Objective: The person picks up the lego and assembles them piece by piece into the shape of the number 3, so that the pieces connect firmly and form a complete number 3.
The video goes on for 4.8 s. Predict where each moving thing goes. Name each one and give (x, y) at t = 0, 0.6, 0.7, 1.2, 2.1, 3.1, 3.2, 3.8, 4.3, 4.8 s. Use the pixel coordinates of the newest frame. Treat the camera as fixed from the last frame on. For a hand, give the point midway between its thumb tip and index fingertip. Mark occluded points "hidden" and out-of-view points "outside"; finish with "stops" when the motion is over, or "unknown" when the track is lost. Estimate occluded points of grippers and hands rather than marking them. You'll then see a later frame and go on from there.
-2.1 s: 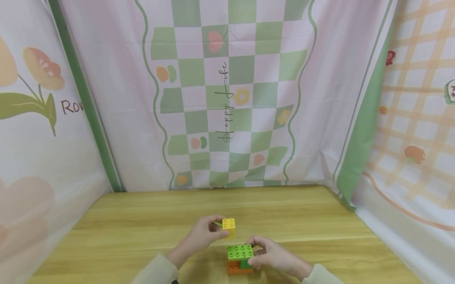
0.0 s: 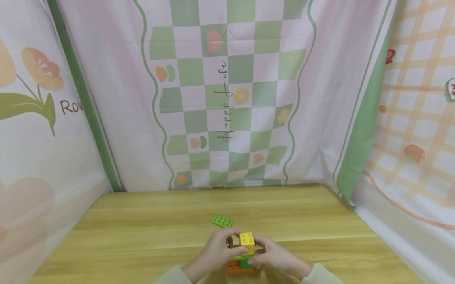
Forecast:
left hand: (257, 242) (258, 242) (258, 242) (258, 244) (258, 245) (258, 245) (258, 245) (258, 245) (256, 244) (239, 221)

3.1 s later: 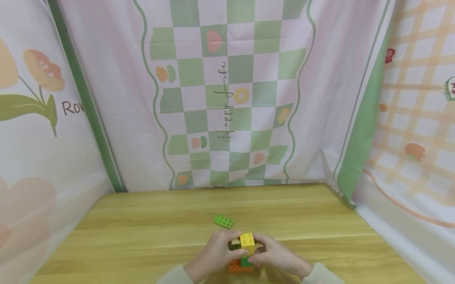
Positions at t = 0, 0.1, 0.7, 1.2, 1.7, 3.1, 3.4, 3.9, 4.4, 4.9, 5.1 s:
left hand: (259, 244) (259, 244) (258, 244) (257, 243) (240, 221) (228, 216) (228, 217) (228, 218) (229, 219) stops

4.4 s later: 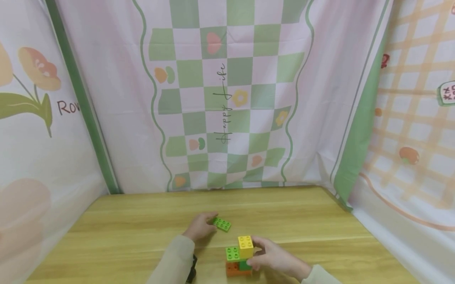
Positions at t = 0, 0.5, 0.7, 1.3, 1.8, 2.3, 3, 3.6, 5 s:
light green flat lego plate: (223, 225) (222, 225) (222, 225) (222, 225) (224, 223) (224, 222) (223, 220) (227, 222) (235, 232)
left hand: (227, 221) (227, 224) (227, 224) (226, 224) (229, 224) (229, 223) (228, 222) (232, 223) (240, 233)

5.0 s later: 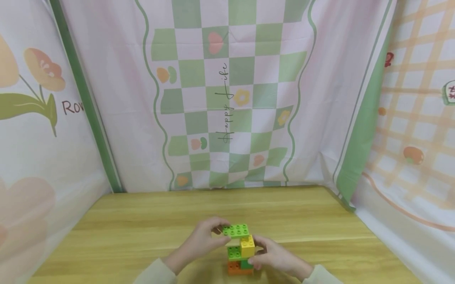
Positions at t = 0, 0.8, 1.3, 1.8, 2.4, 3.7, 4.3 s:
light green flat lego plate: (236, 231) (239, 235) (240, 238) stops
left hand: (241, 232) (245, 237) (247, 241) stops

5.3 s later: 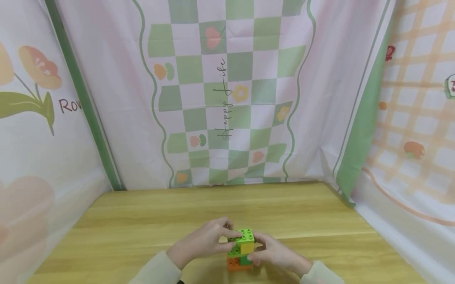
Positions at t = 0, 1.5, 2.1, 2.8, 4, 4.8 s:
yellow square lego brick: (247, 248) (247, 248) (247, 248) (247, 248) (241, 231) (235, 215)
light green flat lego plate: (242, 236) (240, 236) (240, 236) (240, 236) (235, 220) (228, 209)
orange and green lego assembly: (240, 260) (240, 260) (240, 260) (240, 261) (237, 253) (233, 236)
left hand: (248, 241) (238, 239) (238, 245) (238, 252) (234, 239) (230, 226)
right hand: (253, 247) (254, 247) (253, 248) (253, 247) (251, 236) (246, 224)

